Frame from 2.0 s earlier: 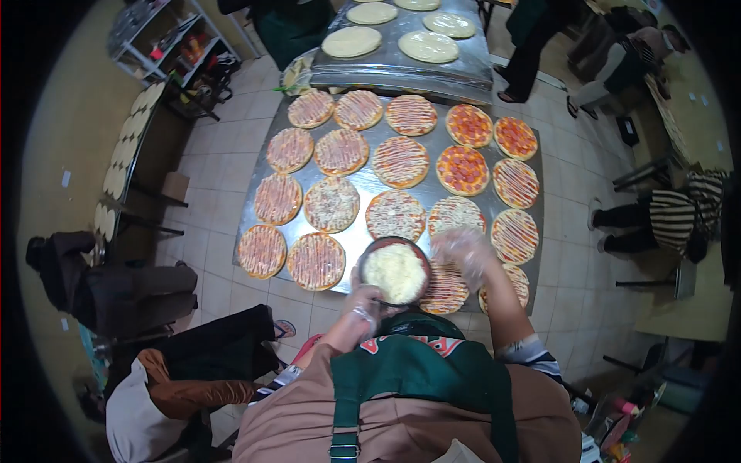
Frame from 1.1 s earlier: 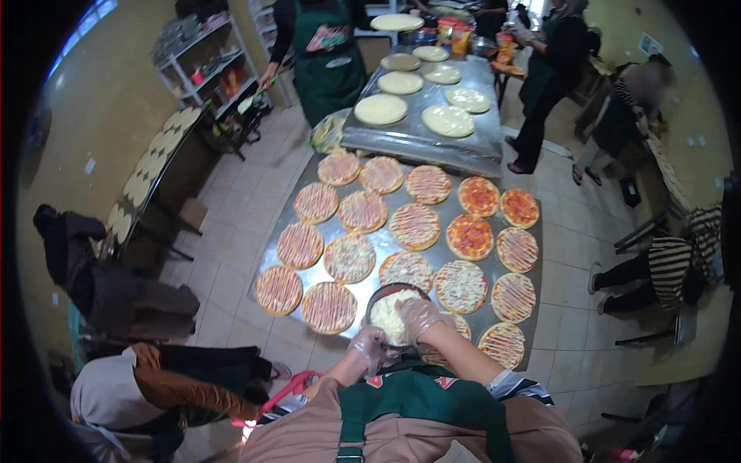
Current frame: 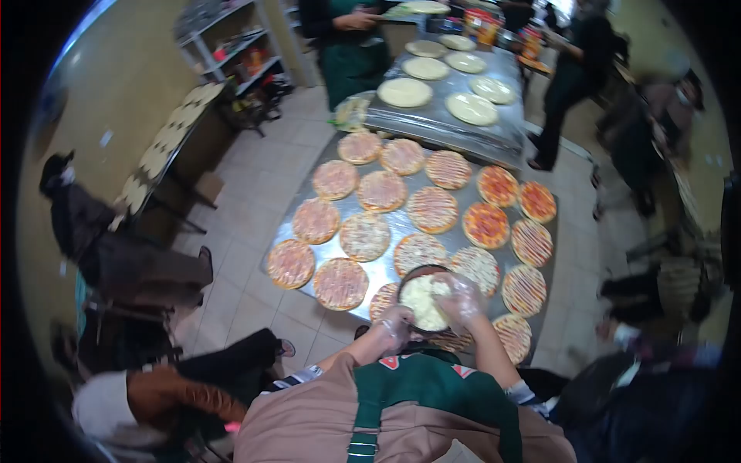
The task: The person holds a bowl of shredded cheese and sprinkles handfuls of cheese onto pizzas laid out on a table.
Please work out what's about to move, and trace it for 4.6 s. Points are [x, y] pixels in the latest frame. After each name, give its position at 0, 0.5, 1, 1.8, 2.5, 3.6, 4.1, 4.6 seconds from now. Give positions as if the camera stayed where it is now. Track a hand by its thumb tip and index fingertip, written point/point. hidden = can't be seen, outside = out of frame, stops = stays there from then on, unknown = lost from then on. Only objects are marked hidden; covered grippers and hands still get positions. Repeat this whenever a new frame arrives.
dark red bowl of shredded cheese: [428, 299] [393, 295] [282, 281] [226, 276] [234, 244] [220, 222] [221, 218] [226, 218]
left hand: [412, 318]/[416, 306] [375, 314]/[386, 301] [267, 298]/[274, 284] [215, 290]/[229, 280] [219, 257]/[235, 251] [203, 231]/[220, 226] [203, 227]/[221, 224] [208, 225]/[227, 223]
right hand: [433, 297]/[435, 281] [391, 291]/[392, 280] [307, 251]/[303, 252] [312, 220]/[321, 204] [316, 201]/[320, 199] [310, 211]/[317, 210] [298, 220]/[308, 221] [302, 214]/[311, 215]

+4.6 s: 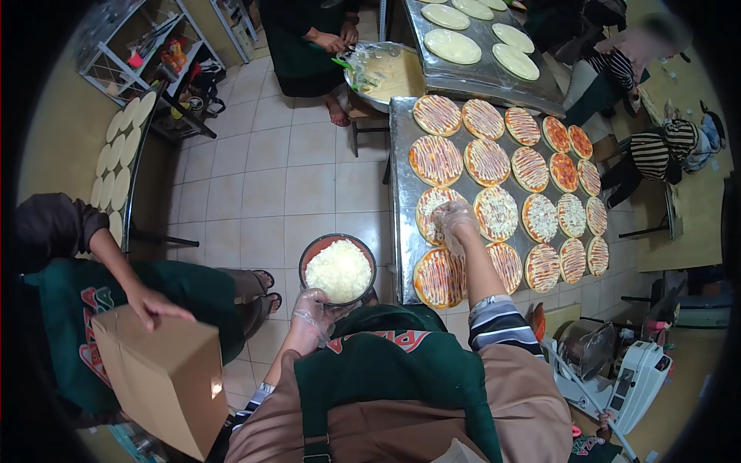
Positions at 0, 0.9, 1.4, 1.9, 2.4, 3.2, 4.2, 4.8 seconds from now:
dark red bowl of shredded cheese: [337, 271] [384, 253] [404, 257] [403, 256] [353, 260] [350, 262] [343, 264] [355, 264]
left hand: [323, 299]/[332, 275] [365, 279]/[366, 257] [386, 282]/[391, 260] [390, 277]/[385, 255] [339, 285]/[348, 262] [335, 287]/[341, 265] [327, 289]/[335, 266] unknown
right hand: [436, 216]/[442, 213] [389, 243]/[392, 223] [404, 270]/[398, 257] [445, 230]/[440, 220] [462, 198]/[460, 194] [470, 204]/[469, 200] [465, 199]/[463, 194] [434, 192]/[430, 188]

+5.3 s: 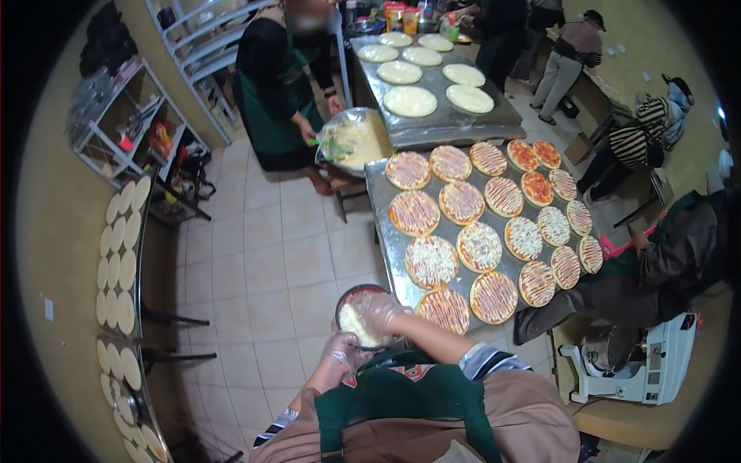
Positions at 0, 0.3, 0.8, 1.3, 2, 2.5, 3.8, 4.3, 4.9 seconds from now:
dark red bowl of shredded cheese: [367, 317] [370, 315] [404, 317] [454, 314] [400, 338] hidden hidden hidden hidden
left hand: [356, 341]/[360, 322] [357, 336]/[365, 318] [389, 341]/[397, 326] [441, 335]/[443, 316] [395, 368]/[390, 343] unknown
right hand: [365, 318]/[358, 305] [378, 332]/[369, 312] [422, 327]/[411, 322] [486, 295]/[476, 279] [497, 275]/[497, 270] [508, 288]/[504, 281] [502, 311]/[497, 305] [492, 293]/[490, 287] [484, 296]/[480, 292]

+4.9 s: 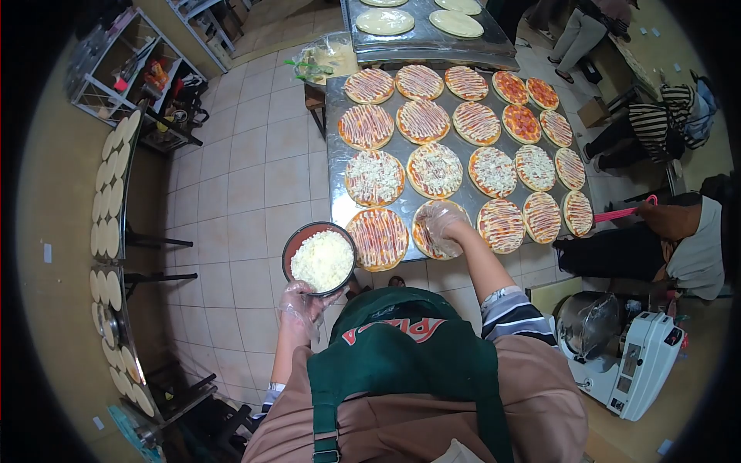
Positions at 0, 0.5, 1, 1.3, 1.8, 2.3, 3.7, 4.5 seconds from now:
dark red bowl of shredded cheese: hidden hidden [322, 250] [328, 245] [377, 241] [383, 239] [332, 246] [337, 248]
right hand: [425, 223]/[423, 219] [428, 233]/[428, 226] [438, 242]/[435, 239] [436, 233]/[433, 229] [391, 252]/[387, 230] [399, 244]/[392, 231] [474, 223]/[470, 218] [461, 231]/[464, 227]

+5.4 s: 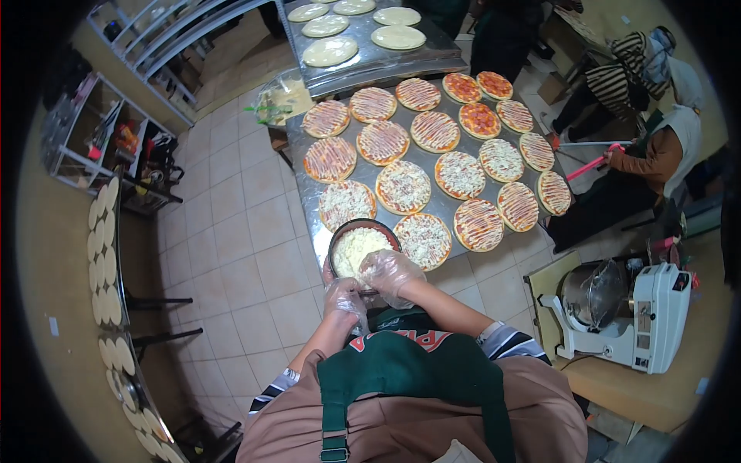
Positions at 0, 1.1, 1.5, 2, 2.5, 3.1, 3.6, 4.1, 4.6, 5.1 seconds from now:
dark red bowl of shredded cheese: [364, 255] [304, 233] [303, 239] [308, 243] [326, 261] [328, 285] [217, 299] [221, 276] [211, 173] [263, 112]
left hand: [358, 286]/[332, 259] [289, 256]/[294, 238] [289, 263]/[292, 245] [296, 270]/[302, 250] [315, 286]/[322, 266] [314, 317]/[324, 298] [211, 324]/[216, 321] [204, 298]/[205, 295] [194, 190]/[212, 177] [233, 118]/[257, 118]
right hand: [365, 281]/[366, 268] [447, 245]/[450, 241] [448, 258]/[447, 254] [436, 260]/[440, 258] [424, 248]/[420, 244] [339, 322]/[329, 300] [216, 322]/[210, 311] [197, 279]/[192, 267] [200, 168]/[203, 161] [287, 89]/[290, 88]

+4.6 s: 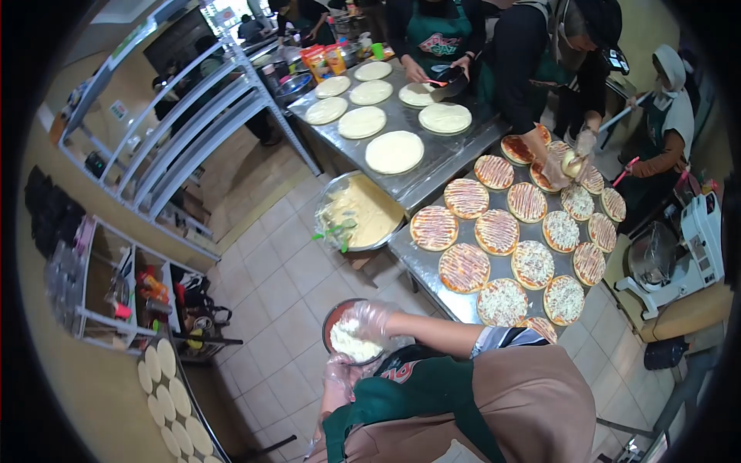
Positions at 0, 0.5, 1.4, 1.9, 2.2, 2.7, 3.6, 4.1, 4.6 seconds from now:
dark red bowl of shredded cheese: [355, 332] [390, 246] [343, 198] [348, 200] [349, 203] [353, 196] [351, 183] [351, 190] [352, 200]
left hand: [348, 360]/[354, 335] [359, 263]/[379, 254] [325, 206]/[342, 206] [327, 207]/[341, 207] [326, 211]/[343, 214] [331, 201]/[348, 202] [329, 192]/[349, 188] [330, 199]/[350, 197] [331, 209]/[348, 214]
right hand: [355, 336]/[348, 326] [423, 214]/[420, 212] [463, 195]/[468, 199] [464, 187]/[470, 188] [473, 188]/[477, 192] [488, 195]/[490, 196] [468, 184]/[472, 186] [461, 180]/[469, 182] [458, 189]/[465, 193]

